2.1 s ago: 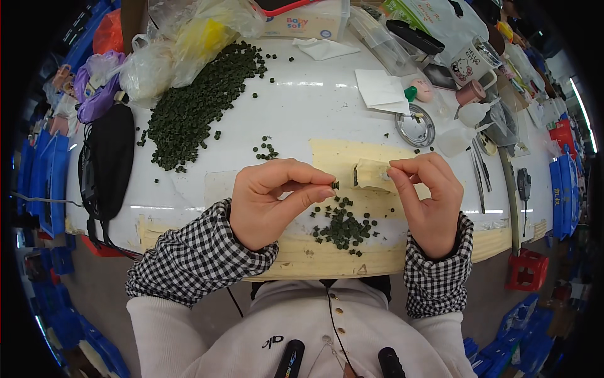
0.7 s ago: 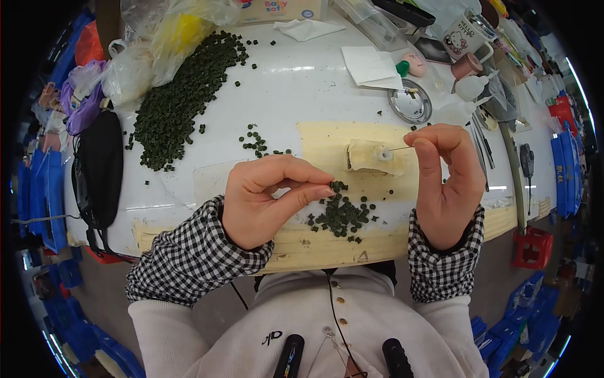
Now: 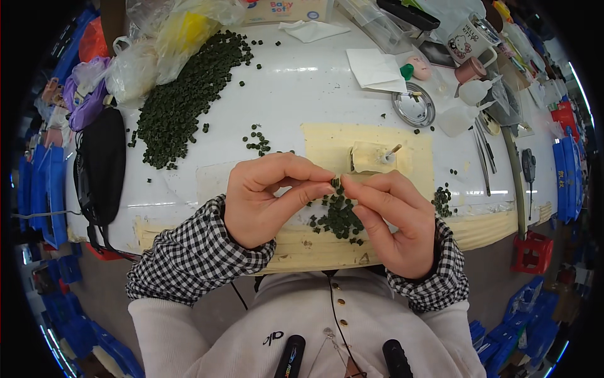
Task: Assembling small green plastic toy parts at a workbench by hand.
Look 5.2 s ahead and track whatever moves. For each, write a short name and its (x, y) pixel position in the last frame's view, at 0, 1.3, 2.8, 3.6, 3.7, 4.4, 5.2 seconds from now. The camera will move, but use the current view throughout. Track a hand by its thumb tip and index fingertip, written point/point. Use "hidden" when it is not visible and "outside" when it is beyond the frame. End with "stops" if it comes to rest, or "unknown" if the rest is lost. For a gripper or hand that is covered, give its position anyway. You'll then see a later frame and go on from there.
small green plastic toy part: hidden hidden (312, 165) (319, 177) (321, 178) (323, 192) (324, 185)
small green plastic toy disc: hidden hidden hidden hidden hidden (329, 192) (346, 189)
left hand: (319, 192)/(328, 178) (300, 166)/(307, 151) (297, 152)/(312, 154) (307, 179)/(319, 162) (308, 184)/(319, 166) (309, 199)/(319, 187) (311, 192)/(318, 178)
right hand: (357, 212)/(348, 180) (459, 175)/(460, 170) (347, 207)/(349, 196) (343, 198)/(342, 183) (342, 197)/(342, 182) (341, 200)/(341, 191) (346, 196)/(346, 185)

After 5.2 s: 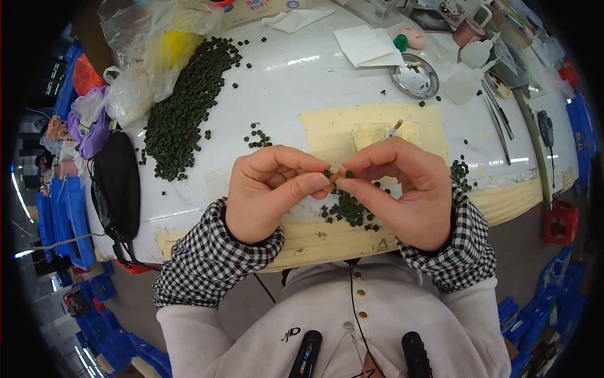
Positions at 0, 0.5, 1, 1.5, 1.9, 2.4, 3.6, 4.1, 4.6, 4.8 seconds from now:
needle glue applicator with wooden handle: (397, 126) (397, 126) (397, 126) (397, 126) (397, 126) (397, 126) (397, 126) (396, 128) (379, 168) (363, 178)
small green plastic toy part: (327, 174) (337, 186) (339, 186) (323, 157) (319, 160) (321, 159) (324, 162) (326, 161) (342, 187) (347, 191)
small green plastic toy disc: (349, 175) (342, 186) (343, 187) (325, 157) (322, 160) (324, 159) (327, 161) (329, 160) (345, 186) (350, 190)
left hand: (315, 183)/(320, 167) (323, 188)/(332, 179) (326, 188)/(329, 182) (313, 169)/(315, 156) (308, 172)/(311, 158) (310, 172)/(311, 154) (313, 174)/(319, 158) (312, 175)/(318, 162) (326, 195)/(334, 182) (329, 199)/(338, 187)
right hand: (350, 183)/(348, 171) (349, 195)/(347, 181) (349, 195)/(347, 182) (353, 184)/(329, 160) (350, 181)/(338, 166) (353, 179)/(338, 163) (354, 186)/(328, 160) (402, 126)/(402, 112) (393, 156)/(397, 147) (369, 165)/(368, 159)

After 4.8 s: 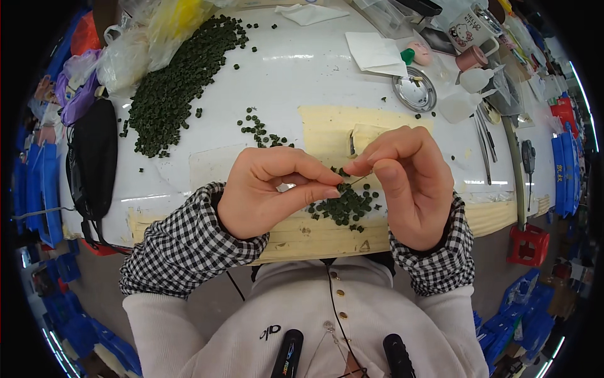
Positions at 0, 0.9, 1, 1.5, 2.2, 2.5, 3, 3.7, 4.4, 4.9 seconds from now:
needle glue applicator with wooden handle: (363, 177) (377, 166) (411, 150) (403, 141) (393, 130) stops
small green plastic toy part: (341, 188) (340, 188) (339, 187) (331, 167) (328, 163) (328, 165) (329, 179) hidden hidden hidden
small green plastic toy disc: (343, 188) (342, 188) (342, 187) (333, 167) (331, 163) (331, 165) (330, 180) hidden hidden hidden
left hand: (321, 195)/(332, 183) (321, 196)/(331, 184) (322, 194)/(332, 182) (316, 176)/(321, 163) (313, 175)/(321, 159) (311, 177)/(321, 162) (314, 185)/(321, 174) (235, 271)/(287, 295) unknown
right hand: (373, 164)/(370, 158) (399, 156)/(388, 153) (426, 141)/(417, 139) (401, 128)/(410, 120) (343, 189)/(334, 159) (342, 190)/(333, 160) (379, 173)/(384, 152) (454, 157)/(456, 155) stops

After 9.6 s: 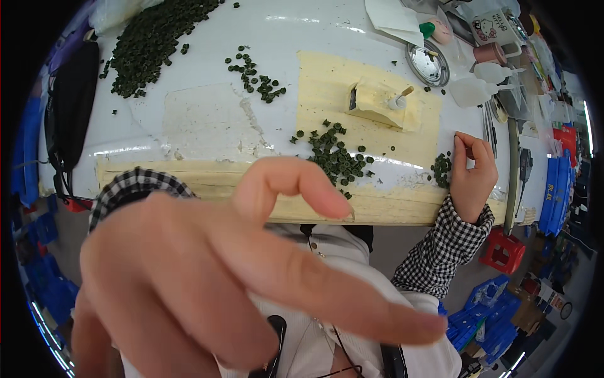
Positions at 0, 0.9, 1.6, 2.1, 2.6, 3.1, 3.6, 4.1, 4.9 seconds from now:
small green plastic toy part: hidden hidden hidden (367, 109) (349, 97) (355, 116) (359, 116) (347, 89) (341, 86)
small green plastic toy disc: hidden hidden hidden (382, 113) (374, 107) (363, 116) (364, 119) (351, 89) (344, 86)
left hand: (27, 186)/(185, 276) (199, 62)/(226, 136) (277, 90)/(276, 81) (347, 113)/(353, 92) (332, 94)/(349, 85) (335, 118)/(342, 105) (334, 125)/(343, 108) (328, 96)/(333, 81) (320, 97)/(331, 83)
right hand: (460, 140)/(461, 135) (459, 140)/(461, 135) (455, 149)/(460, 136) (387, 128)/(382, 102) (379, 122)/(376, 99) (368, 128)/(367, 104) (364, 135)/(363, 105) (364, 130)/(349, 80) (361, 128)/(346, 85)

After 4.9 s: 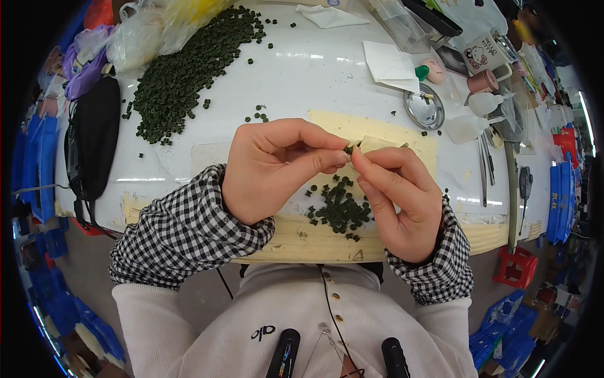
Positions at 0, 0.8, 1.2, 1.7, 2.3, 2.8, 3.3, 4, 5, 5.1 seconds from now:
needle glue applicator with wooden handle: (404, 146) (404, 146) (404, 146) (404, 146) (392, 177) (389, 174) (416, 153) (407, 151) stops
small green plastic toy part: (347, 149) (348, 150) (349, 151) (347, 152) (355, 176) (356, 180) (355, 178) (351, 163) stops
small green plastic toy disc: (350, 149) (351, 150) (352, 151) (351, 153) (358, 176) (360, 180) (358, 178) (353, 163) stops
left hand: (330, 159)/(339, 146) (329, 163)/(340, 146) (330, 163)/(341, 147) (330, 164)/(340, 151) (338, 184)/(349, 173) (338, 188)/(351, 175) (337, 185)/(348, 172) (335, 173)/(344, 159) (327, 174)/(337, 161) (330, 173)/(341, 160)
right hand: (365, 183)/(351, 151) (368, 184)/(354, 151) (371, 181)/(360, 149) (411, 151)/(418, 137) (408, 171)/(405, 158) (392, 170)/(391, 160) (430, 147)/(432, 144) (434, 222)/(448, 221) (386, 232)/(390, 206) (376, 197)/(372, 165)

